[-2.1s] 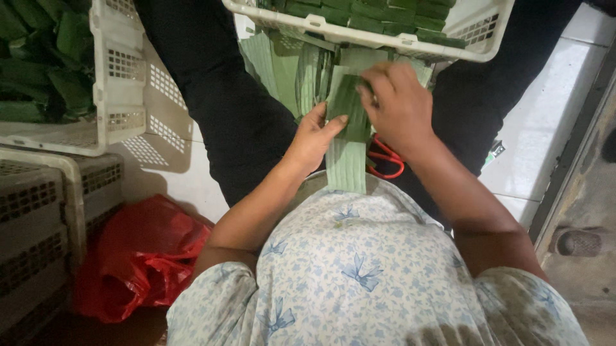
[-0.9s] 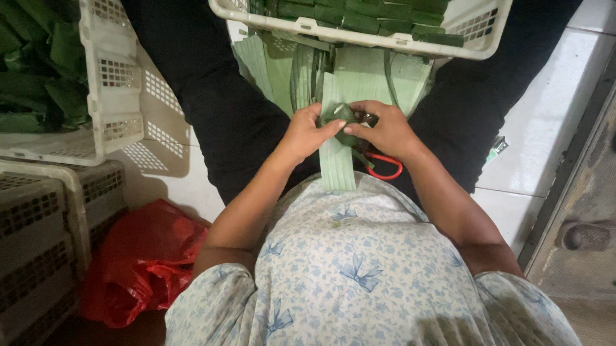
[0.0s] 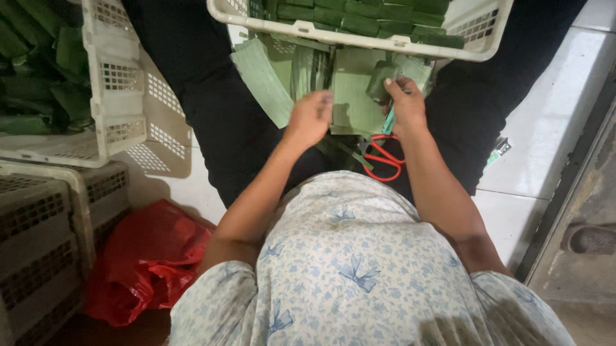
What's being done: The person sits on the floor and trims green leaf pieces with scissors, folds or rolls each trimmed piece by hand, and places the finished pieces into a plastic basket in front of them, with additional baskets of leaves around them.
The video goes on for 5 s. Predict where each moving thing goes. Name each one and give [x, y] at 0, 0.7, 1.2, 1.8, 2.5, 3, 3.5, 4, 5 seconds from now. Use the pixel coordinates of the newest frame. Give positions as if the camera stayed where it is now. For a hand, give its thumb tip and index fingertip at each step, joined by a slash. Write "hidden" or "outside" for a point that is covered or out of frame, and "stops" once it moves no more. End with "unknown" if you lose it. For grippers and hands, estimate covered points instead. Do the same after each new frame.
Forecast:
small dark green leaf packet: [381, 84] [373, 87] [354, 99] hidden hidden hidden hidden hidden hidden
wide green leaf wrapper: [356, 90] [356, 90] [344, 90] [343, 124] [335, 129] [344, 137] [344, 155] [342, 171] [345, 171]
small teal stapler: [389, 119] [383, 124] [375, 132] [367, 146] [358, 136] [370, 137] [374, 152] [367, 141] [375, 137]
left hand: [330, 102]/[331, 93] [334, 78]/[329, 76] [320, 92]/[328, 83] [344, 130]/[344, 113] [341, 126]/[327, 94] [343, 126]/[337, 111] [341, 110]/[342, 109] [337, 127]/[340, 123] [346, 129]/[343, 129]
right hand: [387, 78]/[390, 78] [377, 87]/[386, 76] [361, 101]/[367, 89] [350, 125]/[347, 116] [341, 139]/[350, 108] [353, 130]/[358, 115] [356, 113]/[354, 112] [351, 137]/[353, 125] [357, 127]/[359, 123]

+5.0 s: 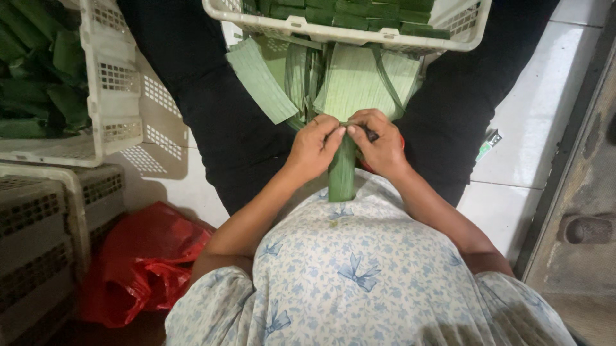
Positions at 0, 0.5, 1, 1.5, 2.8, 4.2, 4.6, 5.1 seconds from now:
wide green leaf wrapper: [342, 161] [323, 162] [317, 173] [315, 174] [346, 162] [345, 170] [330, 161] [323, 172]
small teal stapler: [370, 137] [359, 165] [351, 159] [346, 159] [379, 160] [370, 152] [357, 165] [348, 161]
left hand: [341, 131]/[338, 131] [326, 126]/[336, 133] [336, 143]/[335, 142] [335, 146]/[331, 148] [341, 136]/[349, 129] [339, 148]/[339, 144] [328, 131]/[335, 137] [333, 148]/[330, 147]
right hand: [351, 129]/[353, 125] [349, 148]/[347, 137] [335, 172]/[343, 138] [338, 168]/[347, 152] [360, 138]/[359, 134] [350, 146]/[351, 142] [349, 149]/[347, 134] [333, 174]/[340, 144]

